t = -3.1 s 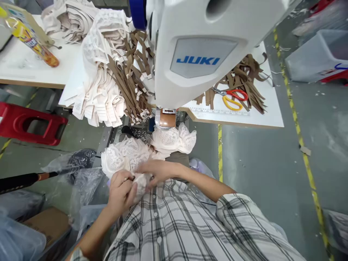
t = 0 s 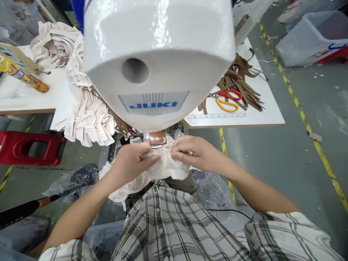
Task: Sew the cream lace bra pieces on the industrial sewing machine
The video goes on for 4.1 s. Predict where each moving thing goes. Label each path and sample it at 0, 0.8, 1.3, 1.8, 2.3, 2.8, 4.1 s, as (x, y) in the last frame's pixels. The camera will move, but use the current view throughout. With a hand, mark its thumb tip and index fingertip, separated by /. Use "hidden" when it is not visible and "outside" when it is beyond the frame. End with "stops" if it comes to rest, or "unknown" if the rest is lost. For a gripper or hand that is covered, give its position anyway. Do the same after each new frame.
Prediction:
cream lace bra: (163, 163) (159, 147) (158, 147) (160, 146) (177, 172) (158, 151) (161, 147)
left hand: (159, 156)/(147, 163) (146, 127)/(144, 120) (144, 127)/(139, 122) (140, 126)/(136, 128) (167, 173)/(171, 156) (146, 133)/(133, 143) (167, 163)/(151, 146)
right hand: (170, 156)/(174, 163) (159, 133)/(169, 134) (164, 134)/(164, 123) (183, 137)/(178, 136) (186, 172)/(184, 170) (159, 135)/(177, 141) (175, 140)/(186, 147)

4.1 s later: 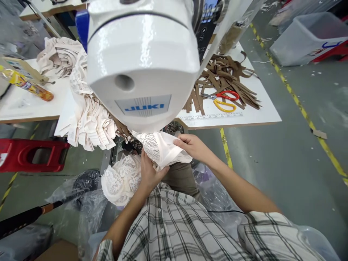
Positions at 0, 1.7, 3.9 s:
cream lace bra: (162, 149) (176, 143) (176, 143)
left hand: (167, 164)/(151, 148) (123, 196)/(121, 203) (165, 207)/(163, 212)
right hand: (173, 140)/(184, 147) (187, 198)/(189, 200) (167, 205)/(173, 200)

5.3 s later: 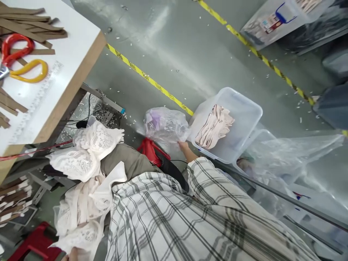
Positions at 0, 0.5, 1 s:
clear plastic bag with purple pieces: (166, 125) (163, 121) (141, 126)

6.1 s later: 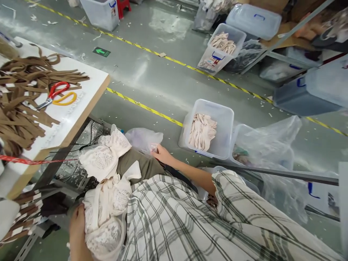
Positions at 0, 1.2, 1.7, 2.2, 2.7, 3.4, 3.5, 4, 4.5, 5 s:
cream lace bra: (108, 214) hidden (108, 220) (100, 233) outside (70, 233) (55, 230) (3, 250) (8, 248) (29, 231)
clear plastic bag with purple pieces: (144, 140) (127, 152) (146, 130) (43, 225) stops
right hand: (152, 153)/(152, 147) (161, 123)/(165, 125) (166, 95)/(171, 95) (156, 155)/(161, 152) outside (81, 234)/(60, 209) (64, 243)/(43, 217) outside/(21, 218) unknown

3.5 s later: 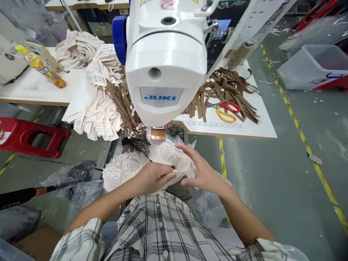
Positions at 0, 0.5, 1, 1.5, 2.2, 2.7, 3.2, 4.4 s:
cream lace bra: (179, 169) (161, 140) (160, 140) (160, 142) (166, 146) (162, 149) (158, 137) (162, 138)
left hand: (174, 173)/(163, 182) (149, 130)/(142, 138) (145, 131)/(140, 135) (144, 129)/(134, 133) (185, 188)/(193, 171) (160, 143)/(147, 153) (148, 127)/(145, 125) (152, 122)/(145, 121)
right hand: (178, 181)/(175, 152) (162, 130)/(171, 140) unknown

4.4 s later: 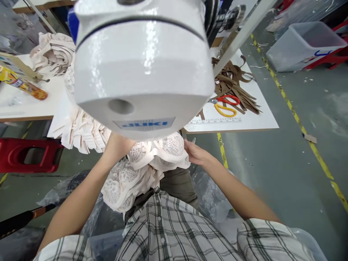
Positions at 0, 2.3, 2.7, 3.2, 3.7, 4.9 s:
cream lace bra: (158, 152) (161, 155) (169, 157) (170, 159) (169, 162) hidden
cream lace bra: hidden (123, 185) (123, 185) (131, 182) (124, 197) (160, 160)
left hand: (145, 134)/(136, 134) (169, 173)/(156, 157) (146, 161)/(146, 150) (128, 180)/(123, 177) (126, 204)/(123, 214) (144, 143)/(133, 153)
right hand: (182, 140)/(170, 143) (173, 146)/(178, 153) (191, 149)/(191, 154) (178, 158)/(180, 148) (132, 223)/(139, 210) (157, 141)/(169, 148)

